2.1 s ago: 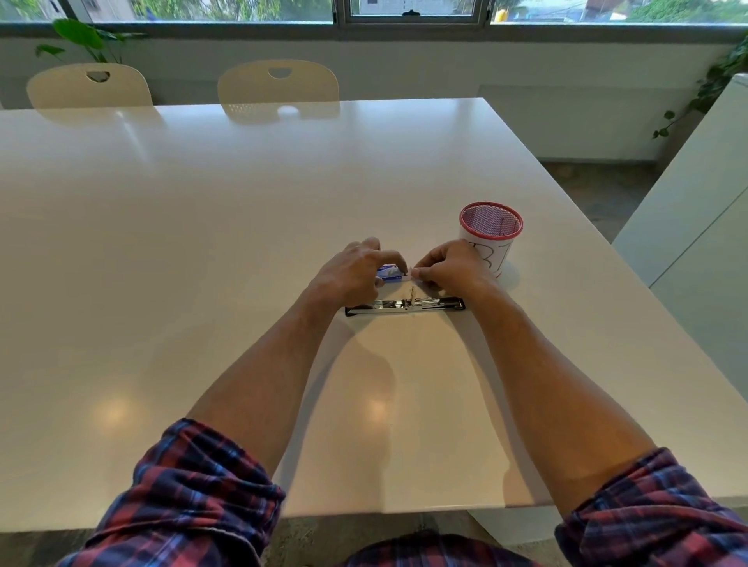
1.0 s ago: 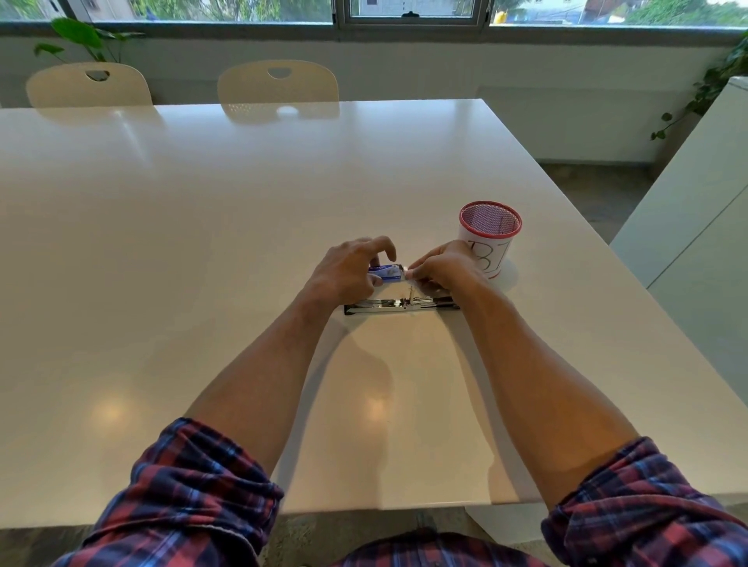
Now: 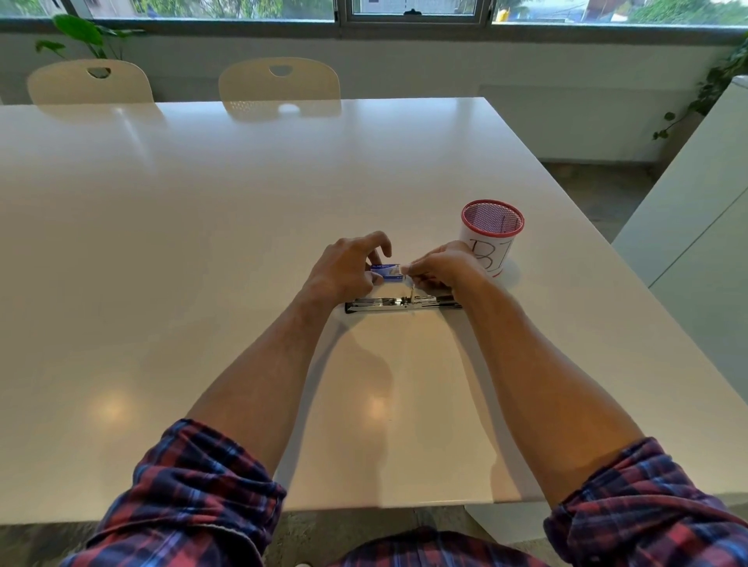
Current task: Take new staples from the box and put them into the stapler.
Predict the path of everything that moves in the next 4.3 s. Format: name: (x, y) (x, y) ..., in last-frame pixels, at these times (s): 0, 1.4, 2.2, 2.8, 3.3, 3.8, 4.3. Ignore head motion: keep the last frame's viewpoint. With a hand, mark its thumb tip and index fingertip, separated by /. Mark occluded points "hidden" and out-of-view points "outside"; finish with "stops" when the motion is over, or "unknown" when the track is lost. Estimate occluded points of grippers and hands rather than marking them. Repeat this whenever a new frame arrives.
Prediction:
strip of silver staples: hidden hidden (403, 271) (402, 273) (414, 274) (423, 281) (430, 276)
left hand: (379, 279)/(389, 254) (377, 280)/(386, 258) (374, 278)/(385, 259) (370, 279)/(380, 260) (393, 289)/(401, 274) (404, 311)/(407, 301) (399, 304)/(406, 291)
right hand: (405, 272)/(413, 274) (407, 275)/(414, 276) (408, 271)/(408, 274) (405, 274)/(406, 276) (414, 271)/(414, 269) (427, 286)/(424, 275) (432, 285)/(433, 272)

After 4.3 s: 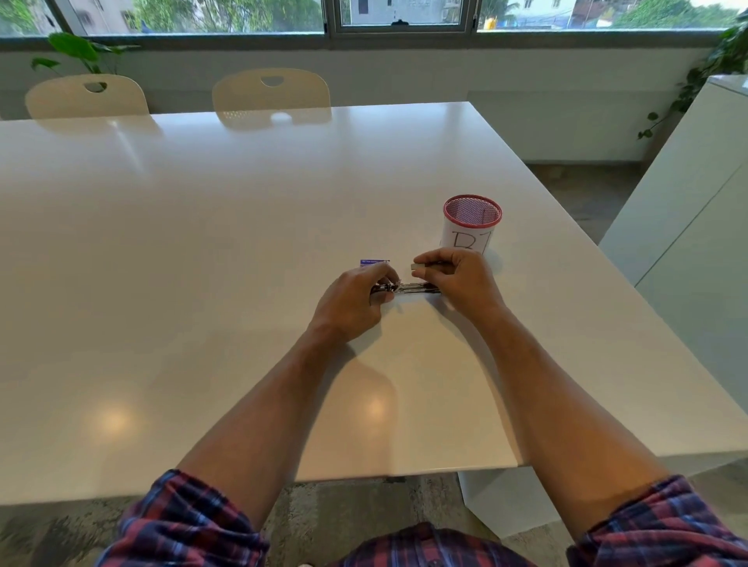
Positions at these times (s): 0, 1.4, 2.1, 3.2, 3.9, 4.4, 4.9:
strip of silver staples: (415, 267) (399, 281) (402, 286) (412, 271) (410, 287) (406, 287) hidden
right hand: (417, 275)/(417, 263) (402, 288)/(403, 279) (404, 296)/(404, 284) (418, 269)/(412, 269) (415, 291)/(416, 285) (410, 295)/(411, 287) (412, 283)/(406, 281)

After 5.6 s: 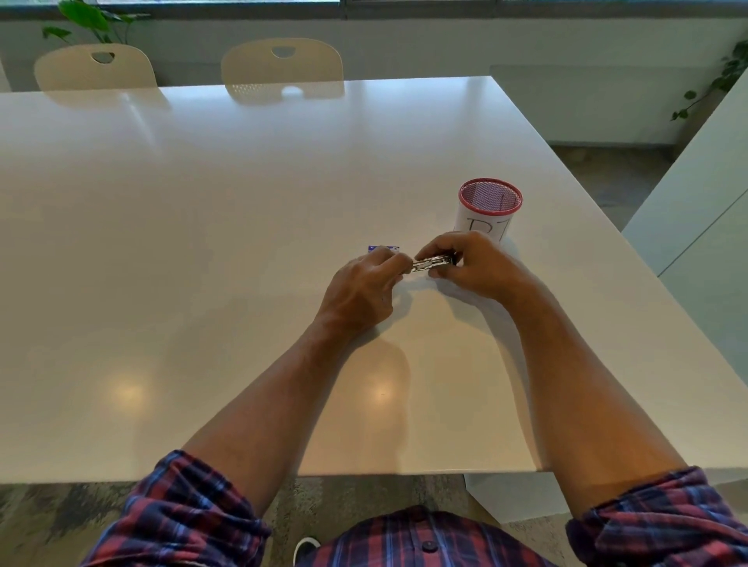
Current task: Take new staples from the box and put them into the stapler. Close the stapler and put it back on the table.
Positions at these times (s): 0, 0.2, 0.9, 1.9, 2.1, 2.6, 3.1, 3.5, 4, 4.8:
black and silver stapler: (415, 265) (412, 267) (419, 267) (425, 279) (429, 280) (425, 279) (423, 276) (420, 276) (421, 276) (415, 278)
left hand: (392, 276)/(404, 268) (392, 276)/(399, 279) (391, 277)/(403, 277) (422, 308)/(417, 293) (421, 301)/(414, 291) (406, 282)/(411, 284) (406, 281)/(413, 279) (407, 283)/(414, 278) (406, 284)/(413, 277) (409, 283)/(407, 272)
right hand: (434, 271)/(421, 259) (432, 279)/(431, 262) (433, 279)/(423, 263) (447, 286)/(441, 274) (442, 288)/(437, 276) (442, 277)/(437, 273) (437, 277)/(437, 267) (425, 280)/(434, 273) (435, 257)/(432, 249) (439, 274)/(434, 265)

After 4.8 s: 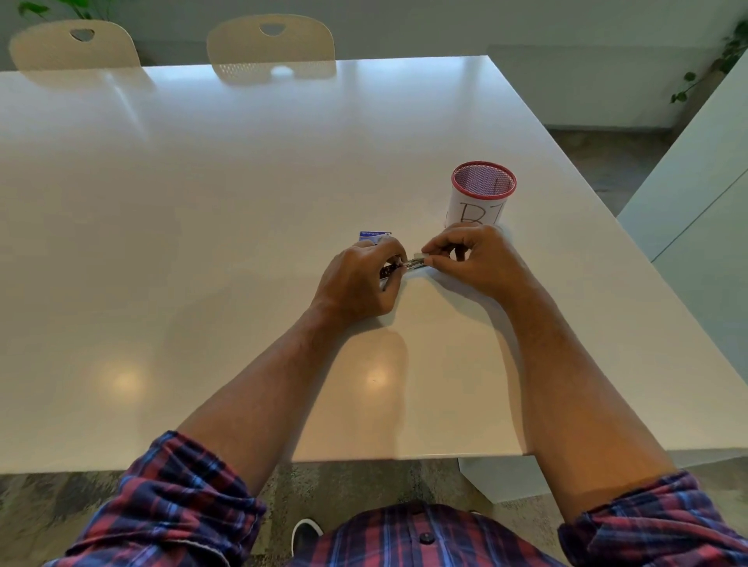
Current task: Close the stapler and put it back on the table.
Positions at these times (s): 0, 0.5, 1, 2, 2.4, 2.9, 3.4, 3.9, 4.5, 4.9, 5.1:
right hand: (431, 260)/(426, 250) (420, 264)/(413, 258) (418, 268)/(414, 260) (411, 267)/(422, 262) (421, 257)/(417, 247) (430, 272)/(420, 262) (427, 273)/(423, 262) (413, 274)/(416, 265) (418, 280)/(415, 268) (425, 282)/(423, 254) (436, 276)/(428, 260)

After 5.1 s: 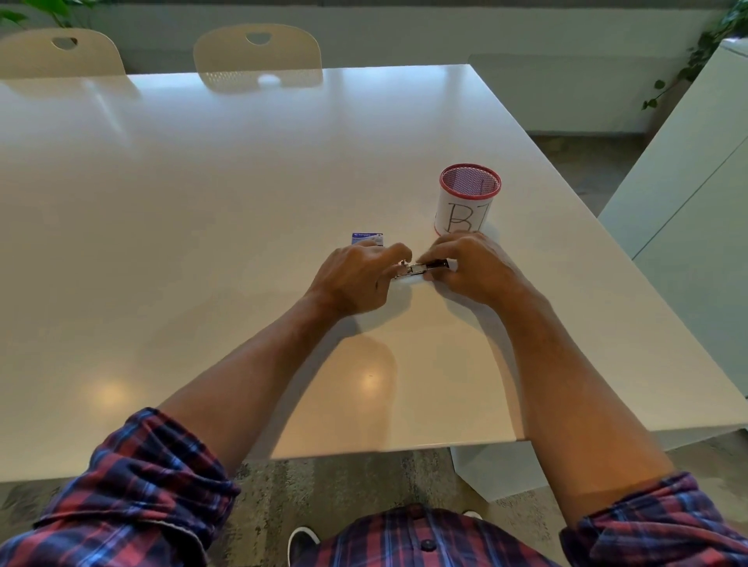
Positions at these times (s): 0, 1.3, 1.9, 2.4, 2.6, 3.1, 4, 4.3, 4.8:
black and silver stapler: (409, 270) (413, 262) (413, 259) (403, 261) (392, 250) (409, 293) (418, 272) (415, 267) (418, 243)
left hand: (395, 262)/(402, 259) (410, 260)/(407, 251) (404, 264)/(401, 261) (390, 260)/(385, 247) (392, 262)/(396, 244) (407, 266)/(403, 252) (386, 289)/(397, 279) (392, 256)/(391, 247) (412, 229)/(399, 224)
right hand: (427, 274)/(419, 259) (424, 267)/(432, 245) (432, 267)/(426, 248) (419, 260)/(420, 246) (408, 261)/(410, 249) (402, 262)/(409, 239) (445, 229)/(446, 237) (429, 229)/(434, 229) (392, 259)/(407, 233)

